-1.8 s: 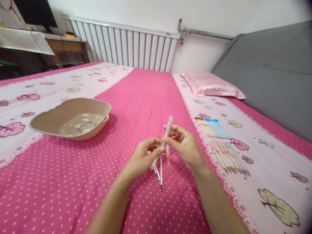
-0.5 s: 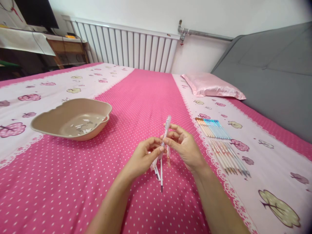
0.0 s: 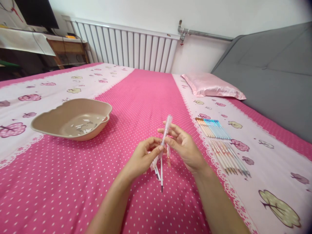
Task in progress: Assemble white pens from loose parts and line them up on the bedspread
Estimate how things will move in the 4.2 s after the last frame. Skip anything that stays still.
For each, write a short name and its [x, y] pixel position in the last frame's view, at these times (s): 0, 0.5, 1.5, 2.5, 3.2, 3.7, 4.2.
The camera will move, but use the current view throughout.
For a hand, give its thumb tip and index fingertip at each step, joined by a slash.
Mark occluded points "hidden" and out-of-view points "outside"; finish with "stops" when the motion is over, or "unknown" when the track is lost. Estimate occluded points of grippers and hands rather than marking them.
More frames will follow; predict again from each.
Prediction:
right hand: [165, 138]/[164, 124] [166, 137]/[165, 122] [168, 134]/[166, 121] [165, 139]/[166, 126] [164, 140]/[164, 131] [165, 139]/[162, 132] [166, 139]/[162, 130]

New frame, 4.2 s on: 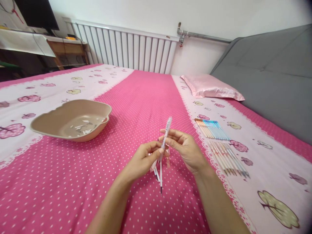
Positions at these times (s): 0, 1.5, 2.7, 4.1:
left hand: [166, 150]/[169, 151] [169, 151]/[169, 153] [169, 152]/[162, 153] [166, 146]/[165, 153]
right hand: [165, 140]/[161, 131] [166, 139]/[163, 133] [161, 143]/[165, 139] [167, 137]/[165, 129]

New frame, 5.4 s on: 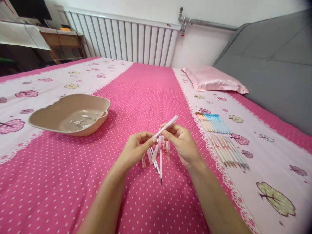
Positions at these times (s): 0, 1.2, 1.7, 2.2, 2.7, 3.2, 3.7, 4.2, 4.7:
white pen front section with refill: [154, 138] [152, 137] [155, 137] [147, 132] [148, 132] [148, 131] [158, 138] [159, 140] [159, 140]
translucent pinkish-white pen barrel: [169, 124] [181, 120] [179, 119] [173, 137] stops
translucent pinkish-white pen barrel: [160, 141] [160, 141] [160, 141] [160, 141] [159, 142] [161, 141] [181, 117] [181, 117] [178, 117]
left hand: [159, 139]/[159, 141] [153, 135]/[159, 137] [157, 138]/[160, 139] [150, 132]/[151, 133] [151, 132]/[152, 132] [151, 132]/[152, 133] [161, 140]/[161, 140] [164, 143]/[164, 143] [164, 143]/[163, 142]
right hand: [162, 131]/[161, 127] [177, 121]/[175, 122] [174, 122]/[171, 117] [172, 138]/[173, 133] [165, 146]/[158, 145] [161, 139]/[158, 140] [179, 119]/[179, 117] [179, 119]/[179, 117] [175, 120]/[176, 118]

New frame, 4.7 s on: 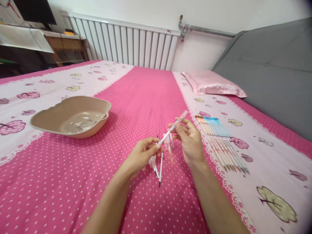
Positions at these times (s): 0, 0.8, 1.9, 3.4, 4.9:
translucent pinkish-white pen barrel: [179, 121] [179, 120] [180, 125] [170, 127] [170, 129]
right hand: [176, 123]/[176, 121] [175, 124]/[175, 118] [186, 120]/[182, 121] [166, 131]/[166, 125] [163, 136]/[166, 135]

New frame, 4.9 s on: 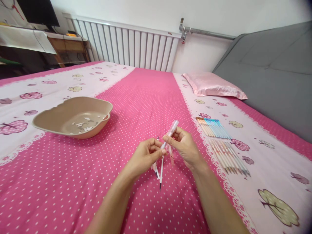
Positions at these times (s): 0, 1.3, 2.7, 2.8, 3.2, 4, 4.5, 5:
left hand: [170, 150]/[165, 150] [168, 147]/[165, 147] [167, 145]/[166, 147] [167, 146]/[166, 147] [169, 147]/[167, 146] [168, 148]/[170, 153] [168, 147]/[164, 148] [169, 149]/[177, 154]
right hand: [164, 137]/[168, 136] [164, 137]/[164, 126] [167, 136]/[164, 122] [166, 137]/[164, 123] [164, 139]/[164, 125] [165, 139]/[163, 126] [163, 139]/[161, 128] [172, 134]/[169, 126]

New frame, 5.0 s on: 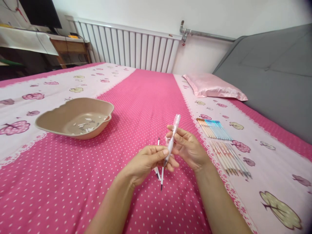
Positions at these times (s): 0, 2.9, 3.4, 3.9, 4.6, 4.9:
white pen front section with refill: [169, 151] hidden [254, 162] [256, 165] [253, 170] [253, 170]
translucent pinkish-white pen barrel: [175, 125] hidden [243, 148] [244, 150] [240, 153] [240, 153]
left hand: [171, 151]/[178, 156] outside/[109, 197] outside/[109, 199] outside/[110, 200] outside/[107, 214] outside/[103, 221]

